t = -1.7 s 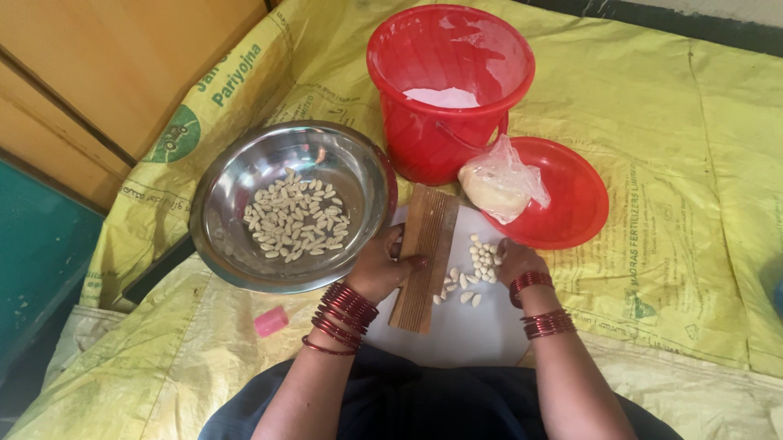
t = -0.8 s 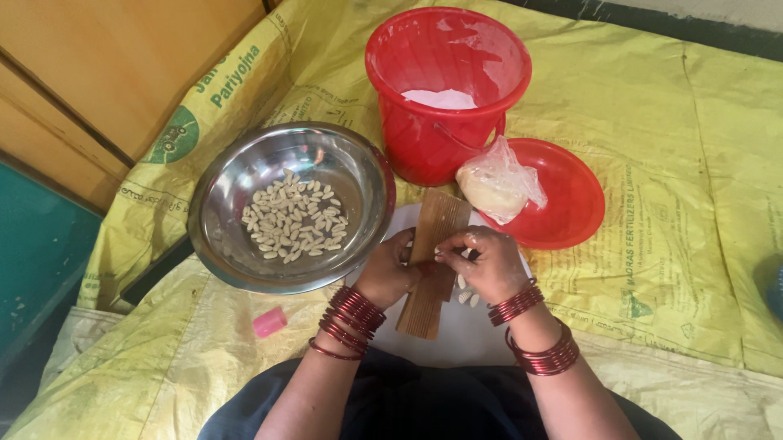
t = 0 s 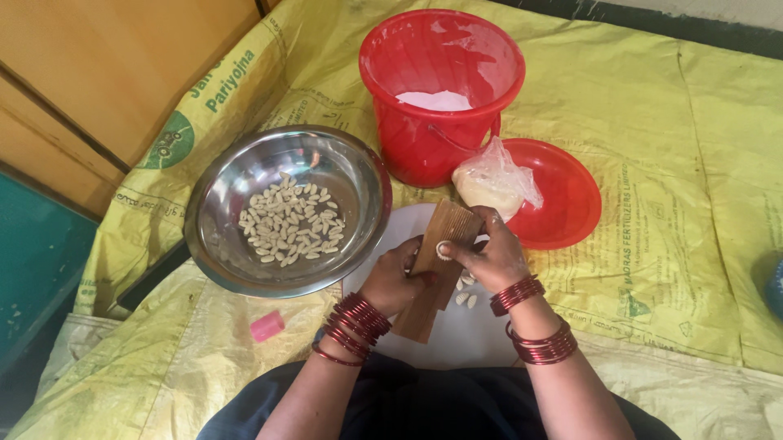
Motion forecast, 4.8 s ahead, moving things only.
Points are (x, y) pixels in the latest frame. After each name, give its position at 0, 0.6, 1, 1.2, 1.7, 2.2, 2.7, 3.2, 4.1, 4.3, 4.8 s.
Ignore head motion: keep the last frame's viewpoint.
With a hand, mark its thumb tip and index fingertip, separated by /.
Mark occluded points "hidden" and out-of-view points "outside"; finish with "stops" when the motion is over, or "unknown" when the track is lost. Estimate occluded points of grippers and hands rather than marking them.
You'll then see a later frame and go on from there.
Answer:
small dough piece: (443, 251) (463, 231) (460, 229) hidden hidden hidden hidden hidden hidden hidden hidden
small dough piece: hidden hidden hidden hidden hidden hidden hidden (475, 224) (439, 253) (442, 251) (447, 242)
left hand: (434, 278)/(432, 242) (436, 278)/(436, 245) (432, 274)/(429, 239) (424, 269)/(418, 235) (425, 266)/(416, 231) (424, 267)/(416, 233) (424, 268)/(417, 234) (425, 267)/(417, 231) (430, 275)/(430, 233) (435, 275)/(432, 234) (434, 277)/(433, 239)
right hand: (441, 249)/(472, 210) (476, 214)/(471, 207) (455, 234)/(470, 216) (480, 223)/(478, 218) (423, 278)/(432, 273) (489, 272)/(487, 269) (484, 273)/(489, 269) (477, 232)/(474, 217) (437, 262)/(472, 194) (436, 261)/(470, 201) (450, 237)/(472, 211)

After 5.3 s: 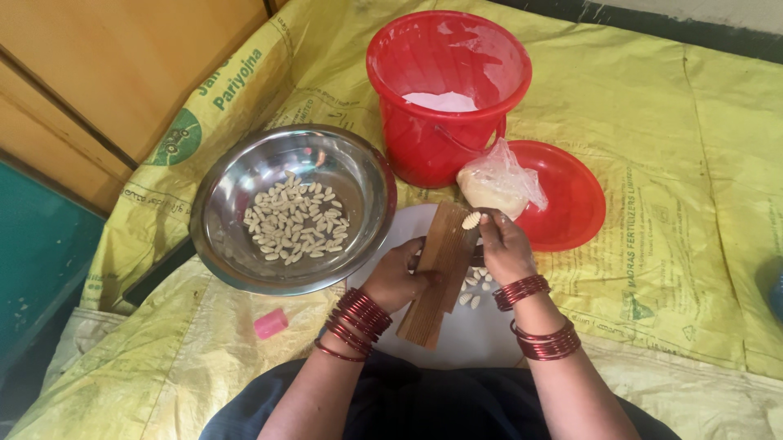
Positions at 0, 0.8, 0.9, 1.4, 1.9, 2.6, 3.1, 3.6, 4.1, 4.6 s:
ridged wooden board: (438, 275) (424, 264) (424, 265) (424, 267) (424, 264) (433, 262) (440, 263) (439, 265) stops
small dough piece: hidden hidden hidden hidden hidden (438, 256) (443, 254) (442, 248) (451, 239) (449, 238)
left hand: (440, 278)/(435, 242) (424, 266)/(418, 234) (423, 267)/(417, 236) (424, 268)/(418, 238) (424, 267)/(418, 235) (431, 270)/(427, 229) (439, 277)/(434, 229) (438, 279)/(435, 232) stops
right hand: (481, 215)/(474, 213) (453, 270)/(452, 272) (443, 280)/(450, 279) (484, 281)/(498, 274) (473, 245)/(472, 238) (438, 262)/(443, 253) (441, 262)/(485, 190) (443, 248)/(479, 202) (471, 211)/(472, 203) (452, 242)/(459, 234)

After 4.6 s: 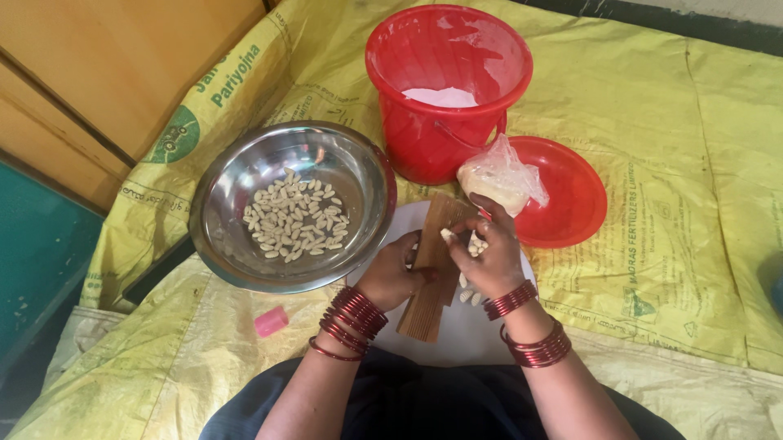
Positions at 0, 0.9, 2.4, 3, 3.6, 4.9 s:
small dough piece: hidden hidden (481, 225) (434, 248) (442, 252) (460, 228)
left hand: (437, 275)/(430, 235) (425, 264)/(416, 230) (426, 266)/(419, 230) (429, 267)/(425, 224) (439, 278)/(437, 234) (431, 272)/(426, 238)
right hand: (451, 241)/(458, 232) (482, 263)/(475, 258) (486, 228)/(481, 217) (435, 257)/(437, 241) (439, 261)/(476, 199) (461, 234)/(465, 225)

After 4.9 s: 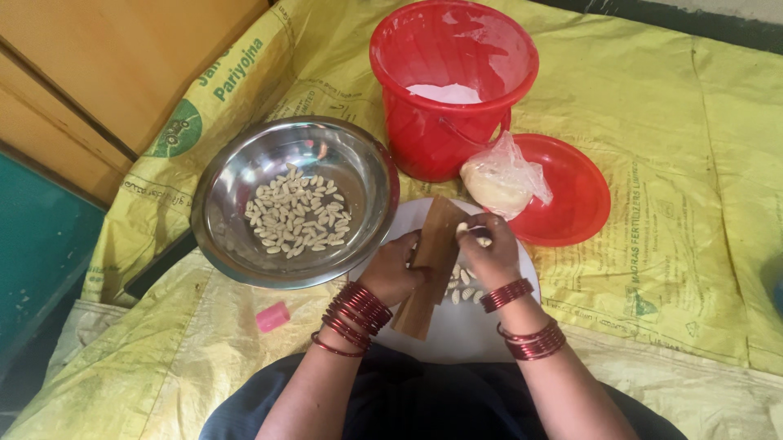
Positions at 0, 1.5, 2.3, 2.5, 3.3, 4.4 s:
small dough piece: hidden hidden (440, 247) (437, 252) (455, 241) (479, 237)
left hand: (434, 273)/(428, 238) (428, 273)/(420, 234) (430, 269)/(426, 229) (432, 270)/(428, 227) (445, 280)/(442, 237) (418, 269)/(410, 233)
right hand: (463, 234)/(468, 226) (481, 274)/(491, 266) (445, 256)/(447, 245) (438, 260)/(447, 245) (456, 235)/(477, 208) (488, 234)/(480, 231)

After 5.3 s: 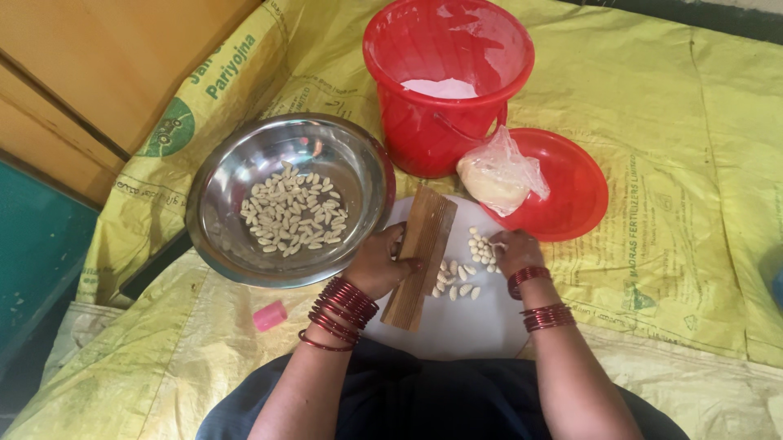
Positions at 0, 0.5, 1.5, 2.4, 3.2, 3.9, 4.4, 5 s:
ridged wooden board: (418, 258) (420, 259) (432, 250) (439, 267) (417, 263) (420, 261) (420, 259) (430, 245)
small dough piece: hidden hidden (437, 242) (458, 228) hidden hidden hidden hidden
left hand: (421, 263)/(411, 227) (423, 264)/(414, 227) (430, 261)/(427, 214) (440, 274)/(439, 233) (421, 268)/(413, 233) (423, 268)/(414, 230) (423, 266)/(413, 229) (427, 255)/(423, 216)
right hand: (497, 248)/(492, 243) (487, 264)/(483, 254) (435, 249)/(455, 211) (467, 210)/(470, 202) (466, 258)/(461, 255) (499, 252)/(492, 231) (494, 232)/(490, 224) (433, 251)/(438, 236)

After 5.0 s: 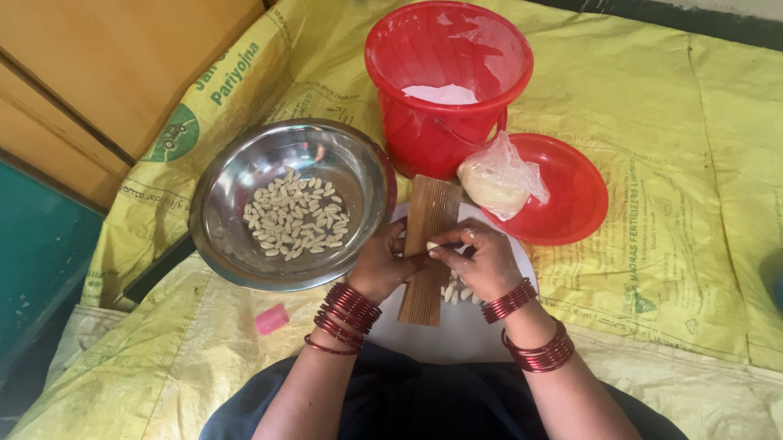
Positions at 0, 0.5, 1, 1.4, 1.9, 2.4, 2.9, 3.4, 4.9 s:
ridged wooden board: (429, 251) (438, 259) (439, 268) (430, 266) (424, 261) (423, 261) (424, 261) (431, 255) (430, 265)
small dough piece: (432, 246) (440, 249) (455, 235) (464, 250) (452, 287) (439, 324) stops
small dough piece: hidden hidden hidden hidden hidden hidden (483, 254) (437, 254) hidden
left hand: (427, 260)/(422, 222) (436, 277)/(434, 224) (437, 281)/(439, 238) (430, 276)/(425, 234) (422, 271)/(416, 232) (423, 271)/(415, 230) (423, 270)/(416, 229) (426, 267)/(424, 225) (428, 275)/(428, 234)
right hand: (433, 256)/(437, 241) (436, 257)/(475, 185) (458, 226)/(469, 207) (475, 215)/(457, 221) (448, 276)/(447, 276) (505, 270)/(512, 271) (481, 260)/(482, 247) (437, 262)/(439, 249) (484, 213)/(458, 218)

